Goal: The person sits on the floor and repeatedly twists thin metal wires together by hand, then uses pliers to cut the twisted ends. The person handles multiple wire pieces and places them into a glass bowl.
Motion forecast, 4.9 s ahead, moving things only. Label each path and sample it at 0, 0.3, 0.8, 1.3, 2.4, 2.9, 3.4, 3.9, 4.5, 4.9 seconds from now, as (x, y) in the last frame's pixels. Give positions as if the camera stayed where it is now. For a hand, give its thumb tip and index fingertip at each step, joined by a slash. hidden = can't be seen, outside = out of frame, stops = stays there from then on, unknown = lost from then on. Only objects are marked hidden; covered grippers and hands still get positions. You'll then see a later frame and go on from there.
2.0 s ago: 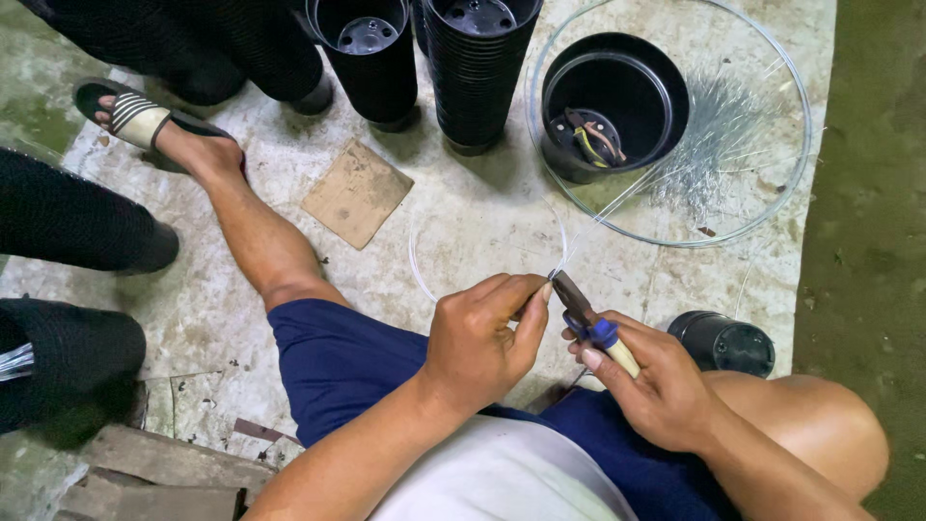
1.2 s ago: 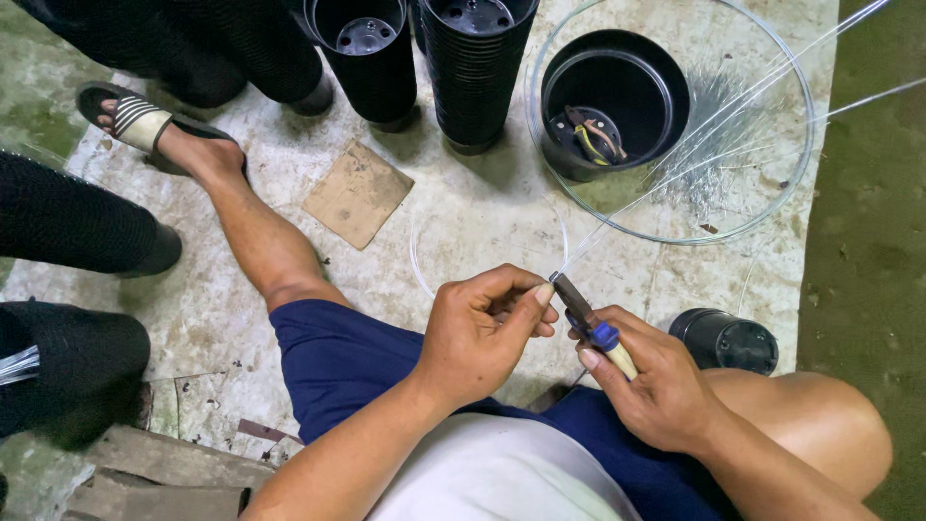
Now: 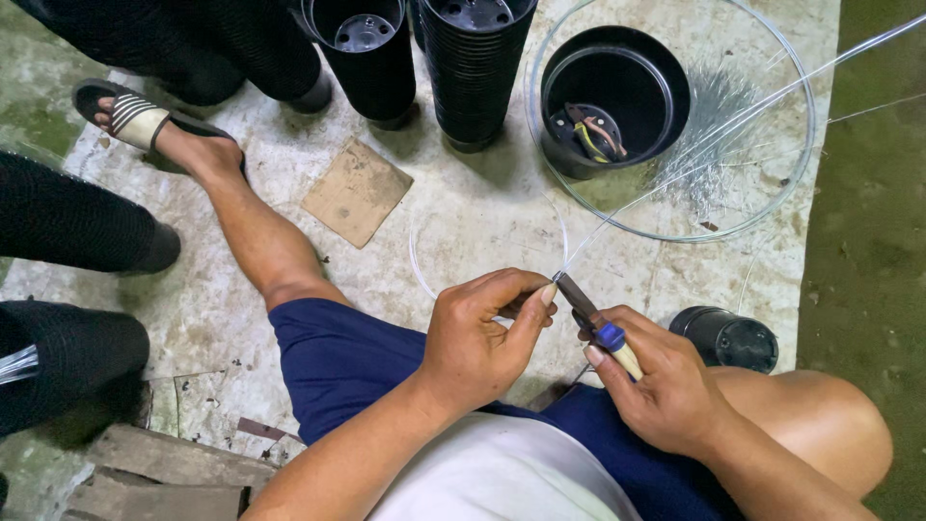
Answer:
blue and cream handled pliers: (600, 327) (603, 329) (603, 327) (812, 277) (774, 348) stops
twisted bundle of long wires: (616, 213) (617, 217) (617, 216) (612, 216) (645, 269) (657, 303) (654, 285) (554, 320) (500, 360) (469, 202)
left hand: (547, 294)/(549, 291) (549, 299)/(555, 299) (550, 299)/(558, 297) (535, 287)/(554, 284) (573, 320)/(576, 328) (561, 338)/(557, 349) (518, 344)/(512, 355) (427, 358)/(426, 370) (341, 356)/(339, 367) (413, 313)/(418, 310)
right hand: (592, 354)/(591, 334) (595, 355)/(595, 335) (594, 355)/(591, 345) (806, 309)/(817, 297) (795, 331)/(803, 329) (610, 357)/(577, 310) (582, 344)/(546, 319) (630, 326)/(594, 305) (618, 372)/(585, 354) (621, 302)/(618, 281)

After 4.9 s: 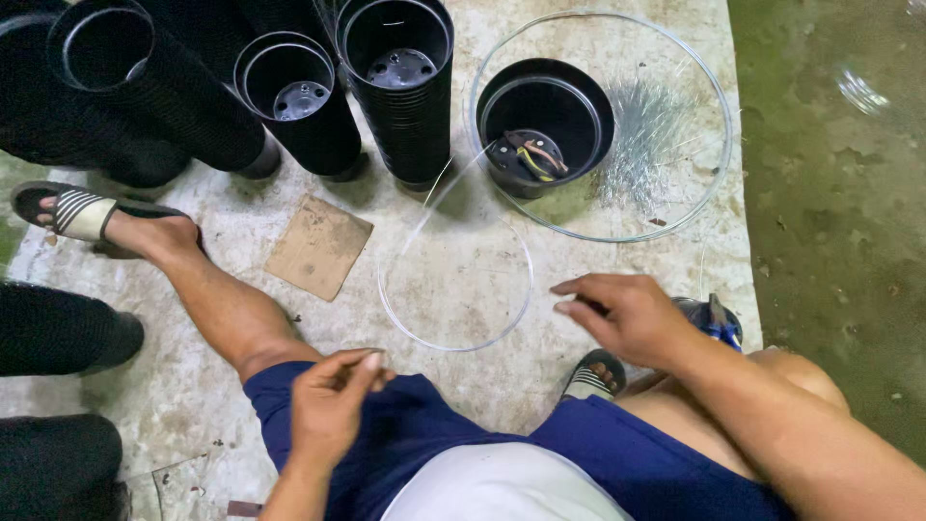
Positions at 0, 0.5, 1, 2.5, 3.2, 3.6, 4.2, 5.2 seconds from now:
twisted bundle of long wires: (408, 243) (565, 214) (688, 80) hidden hidden hidden hidden hidden
bundle of long thin wires: hidden hidden hidden (498, 330) (492, 314) (487, 286) (547, 292) (530, 229)
left hand: (374, 362)/(380, 358) (544, 303)/(535, 281) (251, 190)/(235, 182) (479, 342)/(479, 340) (481, 309)/(478, 309) (481, 290)/(479, 289) (536, 302)/(534, 297) (406, 264)/(370, 251)
right hand: (562, 310)/(555, 292) (550, 269)/(546, 265) (673, 115)/(680, 118) (702, 239)/(707, 201) (692, 242)/(694, 203) (662, 252)/(662, 216) (601, 224)/(597, 223) (641, 208)/(638, 168)

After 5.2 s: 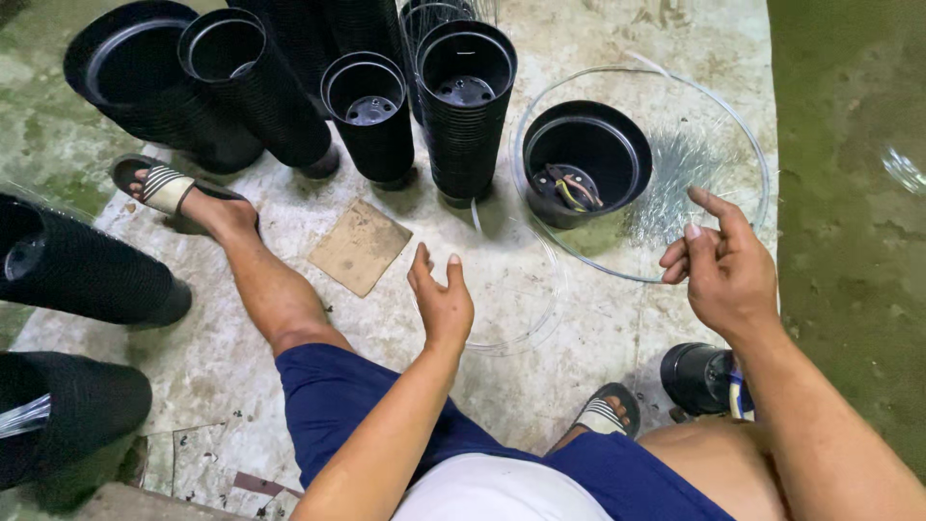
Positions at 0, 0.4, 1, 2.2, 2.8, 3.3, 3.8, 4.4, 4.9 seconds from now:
bundle of long thin wires: (579, 240) (554, 258) (535, 252) (565, 260) (521, 288) (520, 305) (552, 306) (545, 305) (534, 269)
left hand: (456, 259)/(424, 243) (436, 257)/(435, 246) (481, 226)/(495, 213) (554, 272)/(564, 271) (500, 235)/(518, 234) (476, 243)/(495, 243) (376, 274)/(378, 298) (377, 273)/(372, 295) (487, 284)/(472, 261)
right hand: (690, 231)/(691, 195) (658, 251)/(652, 216) (583, 301)/(563, 290) (579, 285)/(575, 239) (530, 326)/(529, 309) (553, 322)/(552, 317) (615, 323)/(623, 314) (610, 323)/(612, 321) (601, 288)/(603, 291)

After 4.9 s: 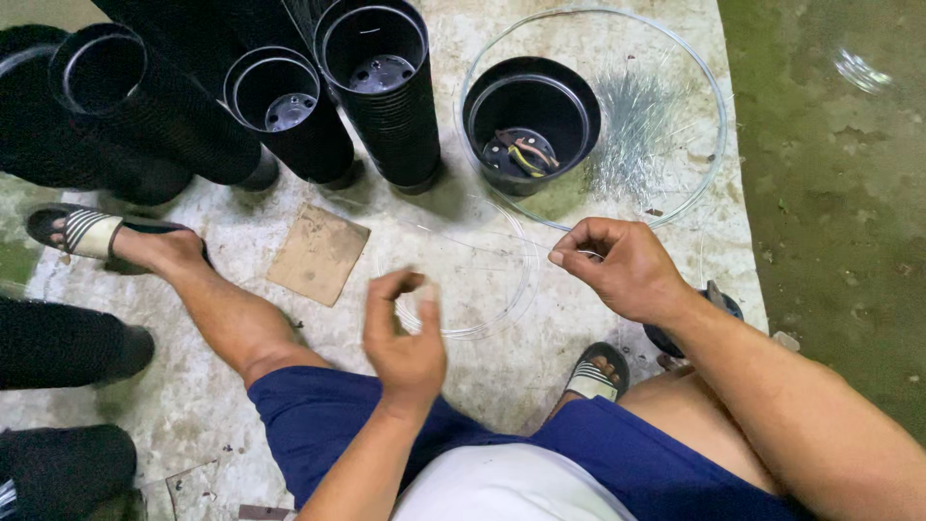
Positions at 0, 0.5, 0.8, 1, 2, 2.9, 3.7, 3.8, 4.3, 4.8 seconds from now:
bundle of long thin wires: (485, 249) (478, 256) (472, 260) (462, 247) (457, 287) (470, 248) (487, 208) (481, 214) (438, 270) (489, 227)
left hand: (429, 279)/(408, 258) (535, 275)/(535, 265) (527, 269)/(531, 269) (523, 270)/(525, 268) (522, 277)/(513, 284) (521, 307)/(517, 305) (533, 292)/(533, 310) (524, 292)/(522, 298) (520, 313)/(525, 300) (521, 305)/(520, 321)
right hand: (556, 257)/(560, 259) (543, 274)/(544, 273) (544, 277)/(539, 276) (549, 274)/(538, 272) (536, 286)/(538, 284) (542, 300)/(541, 311) (556, 306)/(551, 288) (561, 309)/(551, 280) (547, 304)/(549, 316) (537, 311)/(535, 303)

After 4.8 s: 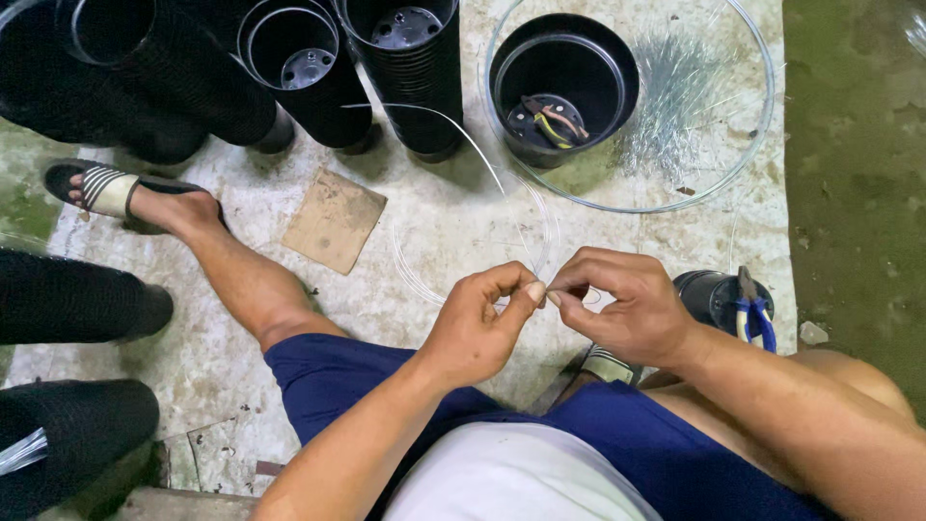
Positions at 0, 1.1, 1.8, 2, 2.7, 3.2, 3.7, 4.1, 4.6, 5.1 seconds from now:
bundle of long thin wires: (509, 210) (499, 276) (585, 261) (608, 250) (577, 217) (512, 255) (499, 248) (495, 250) (475, 234) (454, 207)
short wire piece: hidden hidden hidden hidden hidden hidden hidden (629, 145) (592, 124) (541, 194)
left hand: (539, 293)/(537, 309) (537, 277)/(539, 264) (537, 297)/(545, 288) (525, 307)/(531, 287) (492, 268)/(483, 240) (532, 256)/(542, 246) (523, 242)/(526, 244) (515, 243)/(519, 243) (493, 228)/(499, 225) (474, 194)/(477, 189)
right hand: (557, 300)/(554, 292) (568, 257)/(573, 274) (677, 181)/(673, 196) (728, 156)/(722, 167) (680, 160)/(687, 183) (546, 227)/(561, 246) (568, 172)/(574, 173) (637, 155)/(623, 143) (601, 128)/(604, 125) (552, 198)/(554, 191)

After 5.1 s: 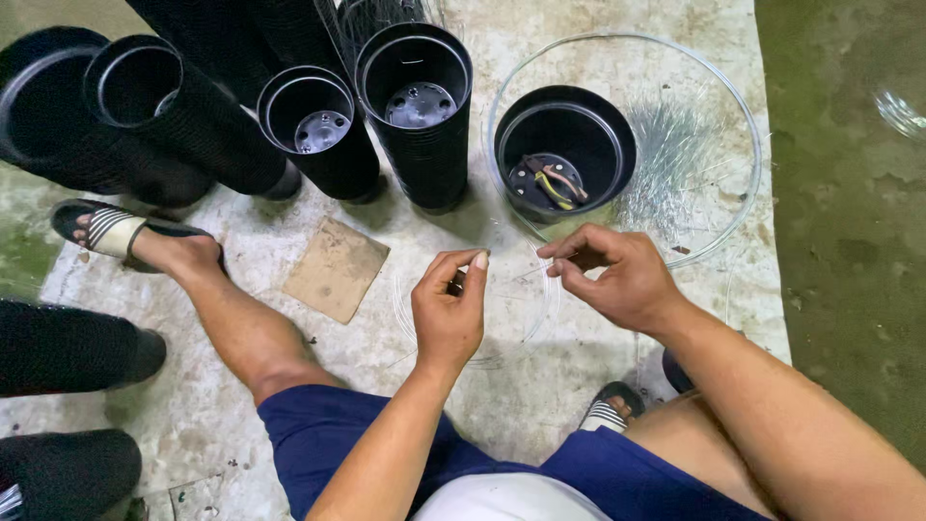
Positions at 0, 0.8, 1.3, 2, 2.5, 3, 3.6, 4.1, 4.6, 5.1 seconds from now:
bundle of long thin wires: (463, 271) (469, 319) (477, 319) (458, 321) (452, 338) (455, 344) (458, 343) (458, 343) (457, 343) (456, 334)
short wire piece: (547, 262) (536, 283) (541, 280) (531, 285) (514, 299) stops
left hand: (483, 260)/(485, 254) (526, 290)/(530, 276) (524, 286)/(539, 284) (515, 304)/(513, 290) (500, 314)/(501, 303) (507, 323)/(508, 311) (505, 323)/(504, 310) (503, 322)/(505, 310) (502, 326)/(502, 316) (504, 310)/(509, 309)
right hand: (558, 266)/(560, 259) (553, 275)/(554, 266) (559, 265)/(550, 257) (547, 274)/(548, 274) (559, 281)/(544, 279) (555, 283)/(547, 285) (546, 291)/(536, 292) (543, 295)/(533, 295) (539, 296)/(532, 297) (531, 312)/(524, 301)

